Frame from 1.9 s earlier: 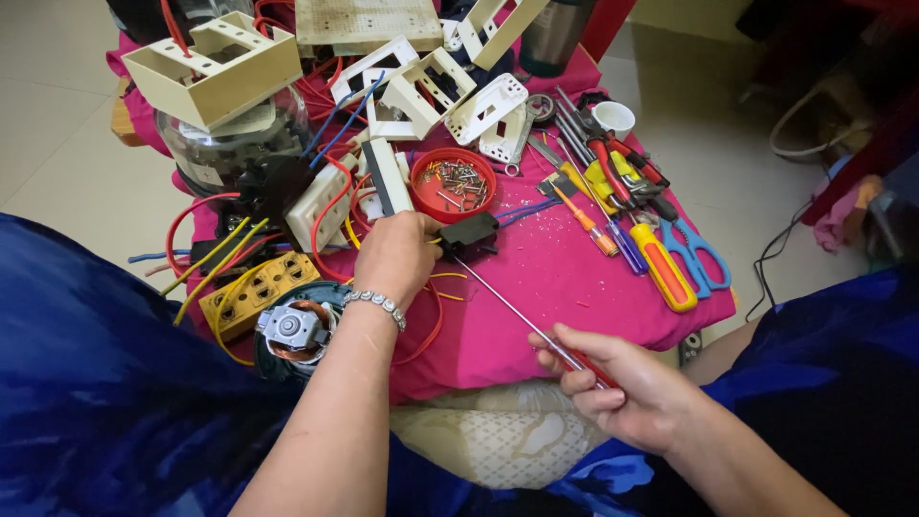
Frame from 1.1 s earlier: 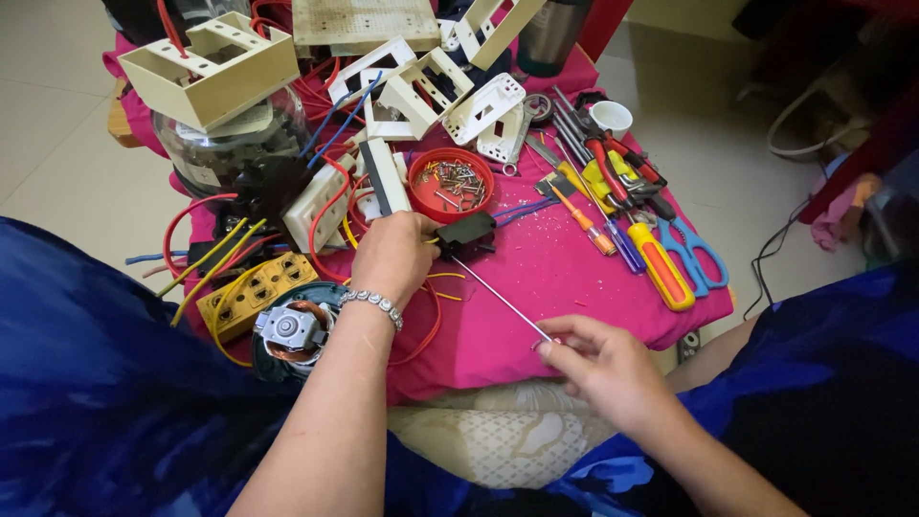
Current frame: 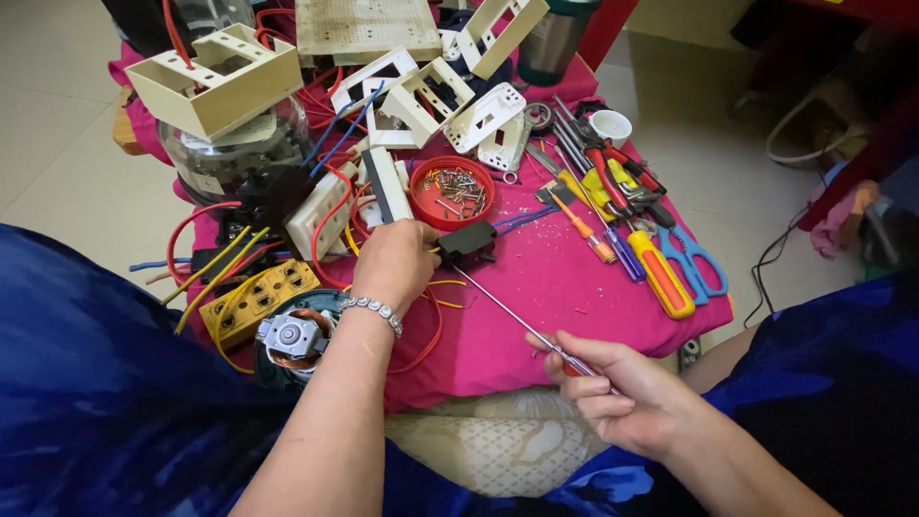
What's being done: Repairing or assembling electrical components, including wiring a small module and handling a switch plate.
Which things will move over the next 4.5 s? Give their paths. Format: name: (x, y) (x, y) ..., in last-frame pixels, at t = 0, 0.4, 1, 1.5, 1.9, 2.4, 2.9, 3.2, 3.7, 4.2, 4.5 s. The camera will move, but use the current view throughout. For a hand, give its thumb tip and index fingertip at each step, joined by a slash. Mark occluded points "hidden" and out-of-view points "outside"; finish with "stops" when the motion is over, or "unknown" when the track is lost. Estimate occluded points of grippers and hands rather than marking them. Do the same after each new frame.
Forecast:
left hand: (428, 264)/(433, 246) (429, 264)/(434, 248) (433, 257)/(442, 233) (425, 267)/(450, 248) (429, 265)/(442, 246) (425, 268)/(436, 251) (436, 254)/(446, 236) (438, 254)/(446, 234) (449, 282)/(450, 240) (454, 273)/(450, 244) (456, 259)/(453, 234)
right hand: (569, 338)/(536, 340) (552, 351)/(540, 331) (554, 348)/(535, 327) (545, 362)/(536, 333) (545, 355)/(525, 335) (536, 366)/(526, 328) (545, 360)/(533, 322) (550, 354)/(526, 325) (542, 354)/(520, 329) (540, 361)/(525, 330) (536, 354)/(518, 320)

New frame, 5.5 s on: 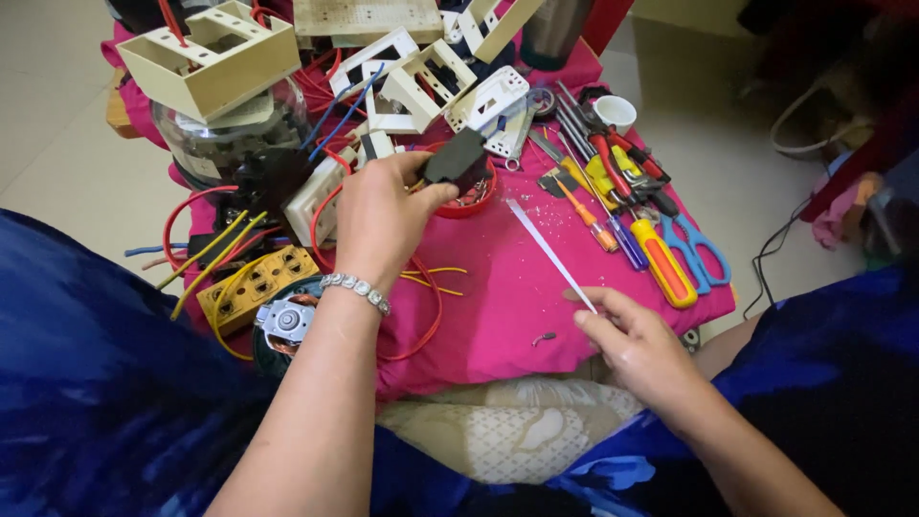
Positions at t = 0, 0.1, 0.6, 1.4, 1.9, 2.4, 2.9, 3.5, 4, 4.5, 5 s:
red-handled screwdriver: (573, 284) (581, 279) (533, 241) stops
black module with blue and yellow wires: (457, 159) (455, 145) (429, 163) (422, 155) (437, 161) (496, 116) (355, 13) (381, 54) (373, 87) stops
small cream mounting box: (428, 82) (428, 82) (428, 82) (428, 82) (428, 82) (428, 82) (428, 82) (428, 82) (428, 82) (428, 82) (388, 115)
left hand: (455, 195)/(434, 162) (462, 182)/(439, 158) (471, 188)/(454, 193) (465, 190)/(441, 194) (462, 193)/(436, 200) (492, 210)/(452, 182) (337, 129)/(316, 84) (384, 182)/(376, 168) (411, 200)/(413, 171) (455, 212)/(441, 159) (405, 155)/(391, 125)
right hand: (579, 314)/(565, 291) (587, 302)/(580, 282) (509, 228)/(504, 250) (471, 268)/(470, 271) (463, 278)/(463, 276) (487, 249)/(482, 249) (488, 243)/(480, 233) (480, 230)/(471, 221) (490, 240)/(482, 232) (493, 245)/(487, 237) (498, 257)/(489, 250)

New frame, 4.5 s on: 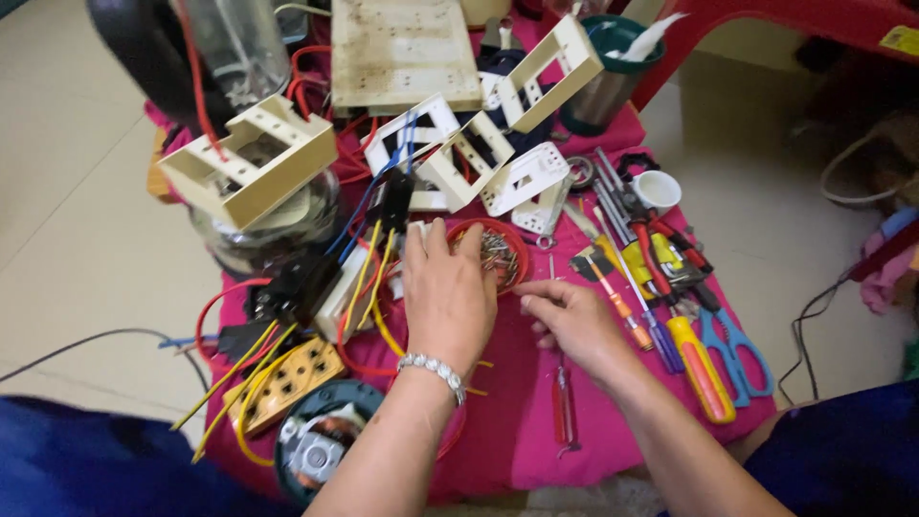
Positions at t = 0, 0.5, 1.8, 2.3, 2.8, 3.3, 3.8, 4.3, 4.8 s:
small cream mounting box: (464, 159) (428, 177) (547, 288) (543, 300) (533, 304) (534, 276) (526, 274) (527, 275) (535, 279)
white switch plate: (524, 178) (524, 178) (648, 242) (571, 259) (552, 283) (573, 252) (546, 277) stops
left hand: (491, 276)/(478, 227) (444, 220)/(431, 191) (552, 332)/(504, 261) (543, 325)/(509, 309) (535, 328)/(510, 323) (536, 329)/(509, 287) (529, 322)/(506, 283) (533, 324)/(511, 285) (519, 314)/(507, 278)
right hand: (528, 304)/(522, 293) (533, 316)/(525, 306) (681, 251)/(699, 227) (590, 281)/(585, 252) (567, 328)/(546, 302) (575, 290)/(597, 235) (565, 269)/(565, 257) (562, 270)/(565, 262) (554, 272)/(559, 257)

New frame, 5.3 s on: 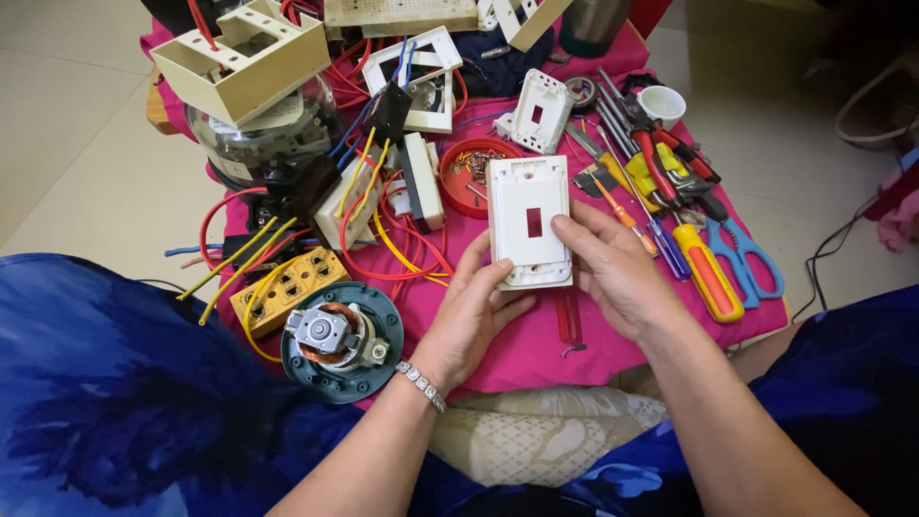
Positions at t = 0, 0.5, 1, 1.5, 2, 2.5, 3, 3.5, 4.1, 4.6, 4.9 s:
small cream mounting box: (527, 225) (526, 225) (522, 229) (517, 236) (488, 239) (483, 237) (492, 239) (491, 236) (501, 239) (504, 244) (510, 246)
white switch plate: (531, 223) (530, 222) (524, 227) (519, 233) (487, 233) (483, 233) (492, 233) (492, 232) (505, 236) (514, 241) (521, 244)
red dish of screws: (478, 177) (478, 177) (478, 177) (478, 177) (475, 177) (529, 219) (548, 218) (546, 185) stops
left hand: (507, 259)/(495, 224) (505, 261)/(496, 223) (507, 257)/(496, 225) (512, 248)/(492, 225) (476, 247)/(478, 241) (471, 245)/(472, 240) (487, 247)/(479, 240) (482, 245)/(481, 242) (501, 249)/(481, 238) (510, 255)/(484, 238) (525, 261)/(494, 237)
right hand: (552, 218)/(551, 198) (549, 218)/(549, 199) (544, 224)/(547, 201) (538, 228)/(538, 210) (525, 207)/(510, 192) (596, 243)/(570, 235) (600, 231)/(587, 221) (585, 213)/(548, 208) (552, 222)/(541, 214) (575, 207)/(574, 188) (574, 195)/(574, 178)

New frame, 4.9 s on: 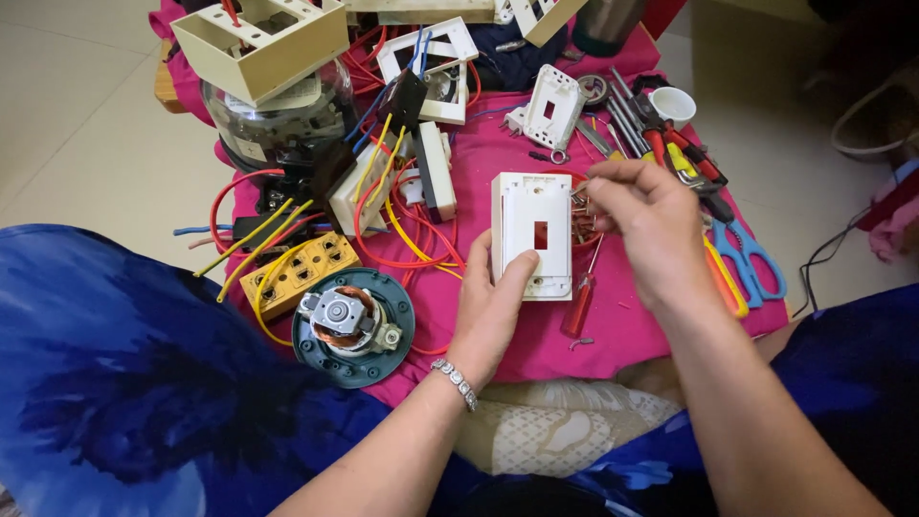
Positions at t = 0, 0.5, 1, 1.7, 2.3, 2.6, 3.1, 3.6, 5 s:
long metal screw: (579, 187) (552, 191) (550, 193) (554, 191) (557, 190) stops
right hand: (593, 188)/(593, 170) (560, 189)/(565, 180) (556, 198)/(566, 192) (561, 191)/(579, 205) (569, 188)/(581, 214) (560, 206)/(563, 207) (571, 209)/(573, 195) (566, 196)/(571, 205) (576, 195)/(587, 224)

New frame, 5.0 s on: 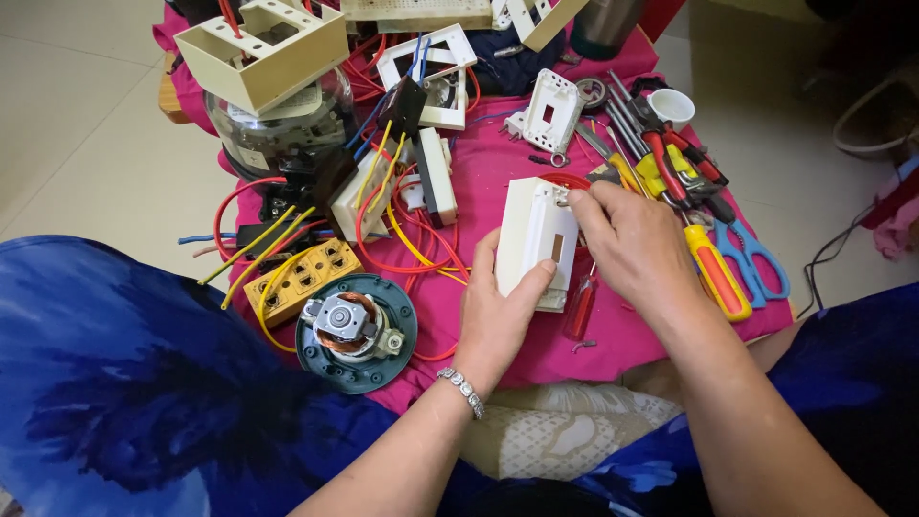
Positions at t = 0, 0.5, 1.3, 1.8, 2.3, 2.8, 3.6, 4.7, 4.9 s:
right hand: (576, 200)/(587, 229) (572, 209)/(580, 209) (577, 204)/(587, 234) (576, 217)/(581, 217) (580, 204)/(583, 227) (574, 217)/(583, 218) (575, 206)/(580, 225) (577, 206)/(579, 217) (575, 210)/(583, 208)

